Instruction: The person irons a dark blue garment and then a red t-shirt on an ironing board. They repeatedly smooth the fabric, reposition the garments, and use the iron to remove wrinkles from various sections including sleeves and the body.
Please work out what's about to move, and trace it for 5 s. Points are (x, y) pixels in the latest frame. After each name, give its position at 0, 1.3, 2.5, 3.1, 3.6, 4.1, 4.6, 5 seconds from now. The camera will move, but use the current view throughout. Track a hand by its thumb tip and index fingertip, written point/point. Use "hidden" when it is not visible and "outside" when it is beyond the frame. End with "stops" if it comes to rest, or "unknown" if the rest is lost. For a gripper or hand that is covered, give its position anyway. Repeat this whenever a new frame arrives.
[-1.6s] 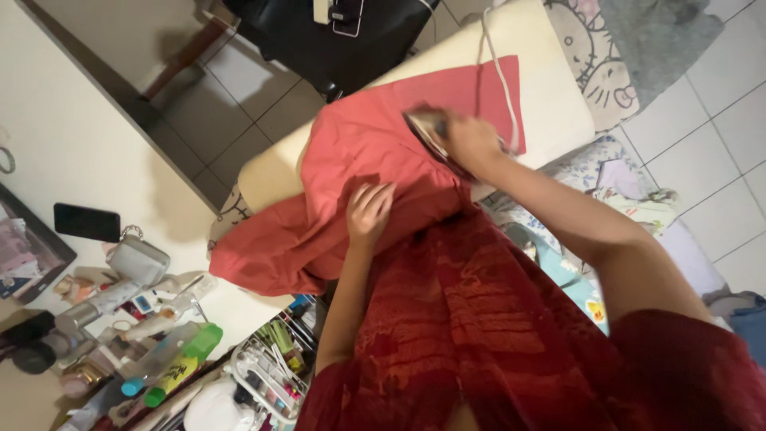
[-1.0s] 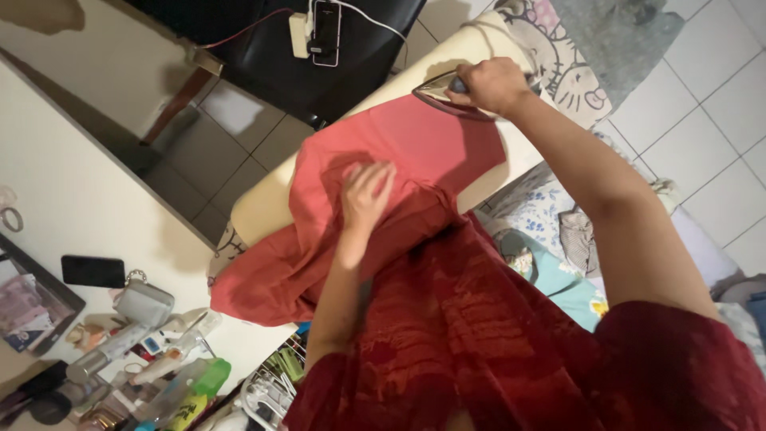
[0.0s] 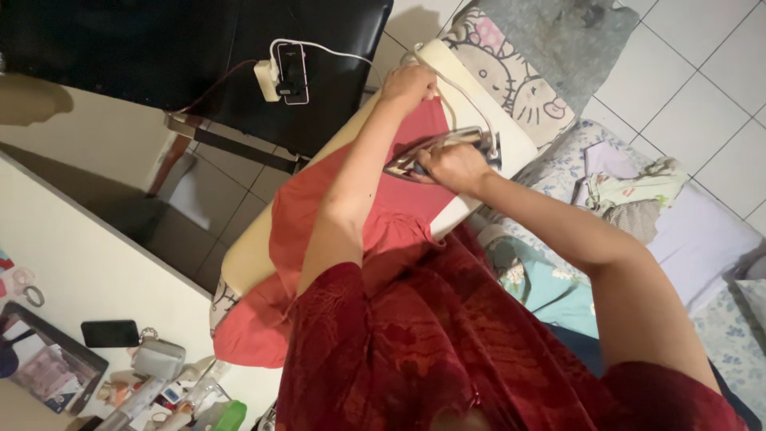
red t-shirt: (335, 233) (327, 229) (224, 302) (310, 246) (317, 242) (315, 237) stops
clothes iron: (446, 158) (476, 116) (445, 255) (487, 161) (380, 241) (357, 240) (346, 253) (342, 255)
left hand: (427, 93)/(427, 93) (323, 147)/(315, 145) (355, 338)/(352, 317) (424, 268)/(423, 261) (325, 202)/(311, 197) (307, 207)/(297, 201) (302, 199)/(296, 201) (299, 202)/(294, 202)
right hand: (414, 175)/(427, 156) (467, 83)/(488, 69) (396, 79)/(405, 73) (482, 100)/(516, 97) (397, 198)/(411, 184) (380, 203)/(397, 188) (380, 211)/(390, 194) (375, 208)/(392, 190)

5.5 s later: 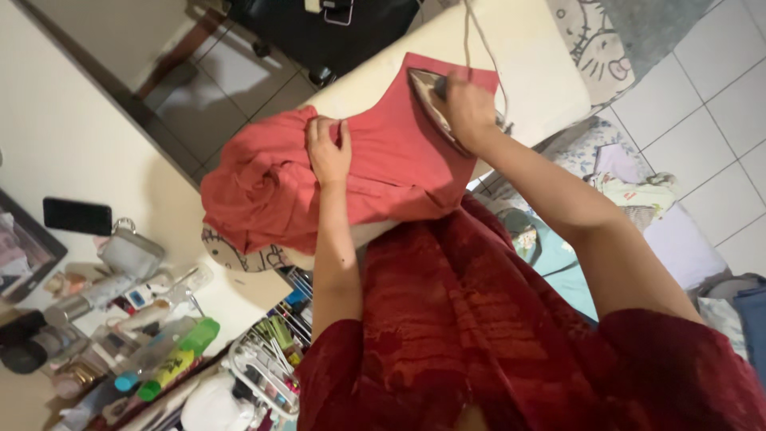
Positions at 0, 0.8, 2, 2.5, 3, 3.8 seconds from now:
red t-shirt: (347, 162) (361, 166) (347, 157) (430, 55) (371, 16) (341, 157)
clothes iron: (450, 110) (537, 144) (654, 148) stops
left hand: (343, 120)/(335, 123) (408, 65)/(398, 58) (459, 181)/(454, 181) unknown
right hand: (435, 87)/(455, 82) (491, 128)/(504, 139) (546, 72)/(574, 57) (360, 144)/(408, 104) (559, 9)/outside (479, 69)/(495, 53)

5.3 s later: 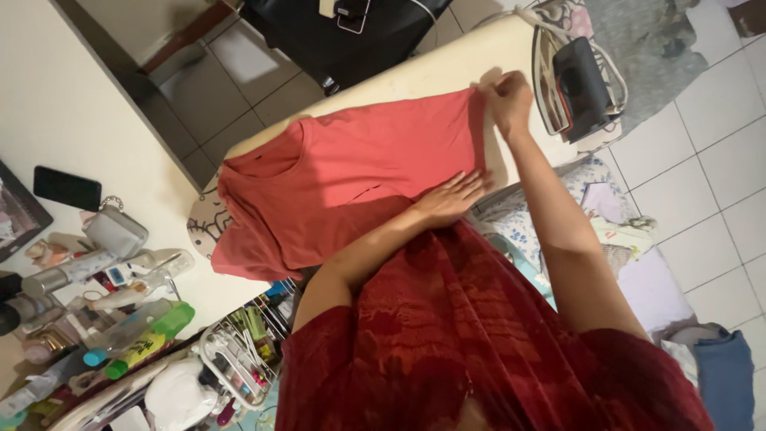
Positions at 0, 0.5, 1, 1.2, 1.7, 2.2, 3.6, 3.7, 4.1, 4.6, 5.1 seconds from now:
red t-shirt: (347, 180) (339, 182) (334, 188) (337, 186) (332, 185) (337, 189) (346, 180) (347, 179) (350, 177) (341, 172) (341, 172)
clothes iron: (572, 86) (554, 94) (396, 140) (387, 123) (427, 145) (459, 119) (473, 178) (463, 181) (415, 140) (458, 99) (447, 90)
left hand: (470, 199)/(488, 180) (368, 147)/(361, 136) (348, 149)/(332, 126) (347, 151)/(330, 127) (346, 152)/(326, 129) (348, 155)/(330, 132) (431, 218)/(419, 222) (433, 219)/(422, 221) (436, 227)/(423, 235) (393, 170)/(387, 163) (383, 178)/(379, 165)
right hand: (491, 82)/(505, 81) (544, 61)/(567, 64) (379, 126)/(401, 123) (370, 107)/(394, 105) (416, 134)/(439, 129) (443, 104)/(469, 102) (455, 192)/(471, 173) (449, 194)/(466, 175) (400, 127)/(421, 123) (441, 78)/(467, 75) (426, 107)/(435, 81)

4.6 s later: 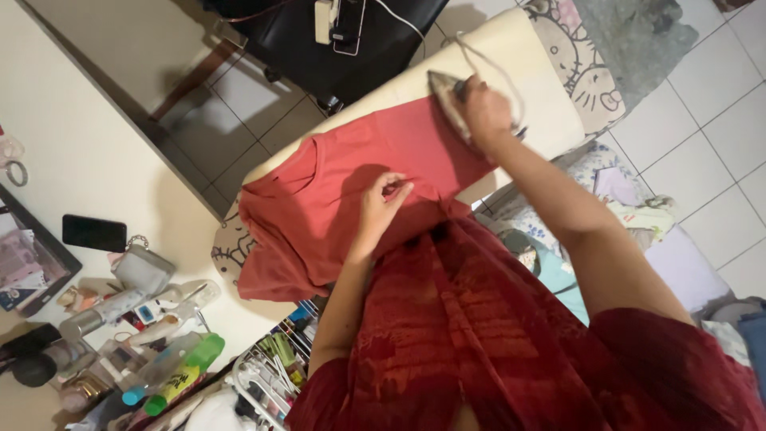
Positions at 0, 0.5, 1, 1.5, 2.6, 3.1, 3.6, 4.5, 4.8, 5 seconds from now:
red t-shirt: (359, 194) (359, 194) (359, 194) (359, 194) (273, 228) (297, 201) (334, 189) (313, 188) (319, 176) (312, 177)
clothes iron: (467, 110) (455, 102) (438, 105) (490, 127) (537, 120) (537, 120) (517, 95) (389, 154) (417, 151) (386, 133)
left hand: (410, 186)/(403, 180) (401, 194)/(395, 182) (400, 190)/(393, 179) (396, 156)/(381, 140) (191, 241)/(199, 253) (389, 264)/(387, 232) (438, 224)/(439, 213) (323, 129)/(314, 119) (322, 128)/(314, 126) (328, 89)/(323, 93)
right hand: (447, 93)/(472, 86) (436, 122)/(442, 97) (415, 104)/(436, 93) (480, 114)/(502, 115) (315, 148)/(311, 143) (431, 30)/(441, 13) (504, 67)/(534, 65) (382, 144)/(398, 130) (409, 152)/(426, 139) (374, 136)/(390, 122)

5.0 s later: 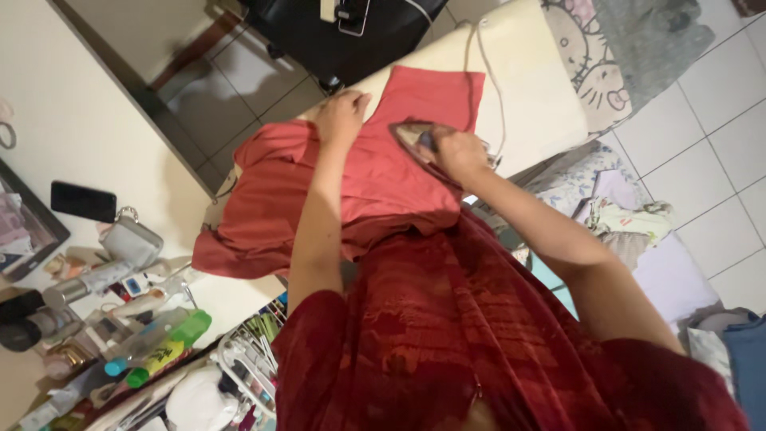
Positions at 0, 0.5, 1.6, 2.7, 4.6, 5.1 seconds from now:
red t-shirt: (341, 180) (340, 173) (357, 188) (353, 196) (333, 126) (266, 274)
clothes iron: (433, 150) (422, 123) (500, 84) (457, 84) (614, 89) (614, 89)
left hand: (368, 95)/(362, 98) (392, 53)/(394, 57) (440, 132)/(421, 97) (408, 210)/(406, 196) unknown
right hand: (418, 150)/(433, 135) (401, 128)/(416, 116) (485, 67)/(504, 73) (433, 69)/(455, 62) (437, 169)/(440, 157) unknown

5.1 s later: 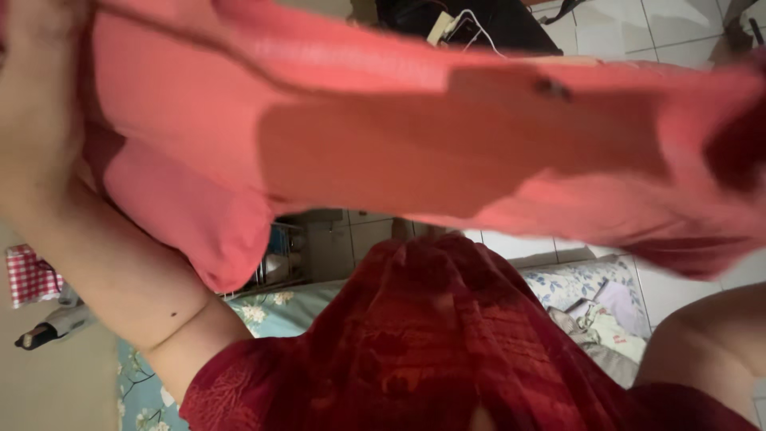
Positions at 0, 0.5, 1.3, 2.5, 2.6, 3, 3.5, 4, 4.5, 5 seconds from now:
red t-shirt: (383, 132) (424, 141) (454, 148) (478, 130) (478, 130) (464, 139) (472, 137) (479, 139) (481, 133) (483, 149)
clothes iron: (680, 149) (680, 149) (680, 149) (711, 140) (705, 135) (672, 123) (540, 112) (553, 123) (562, 83) (563, 140)

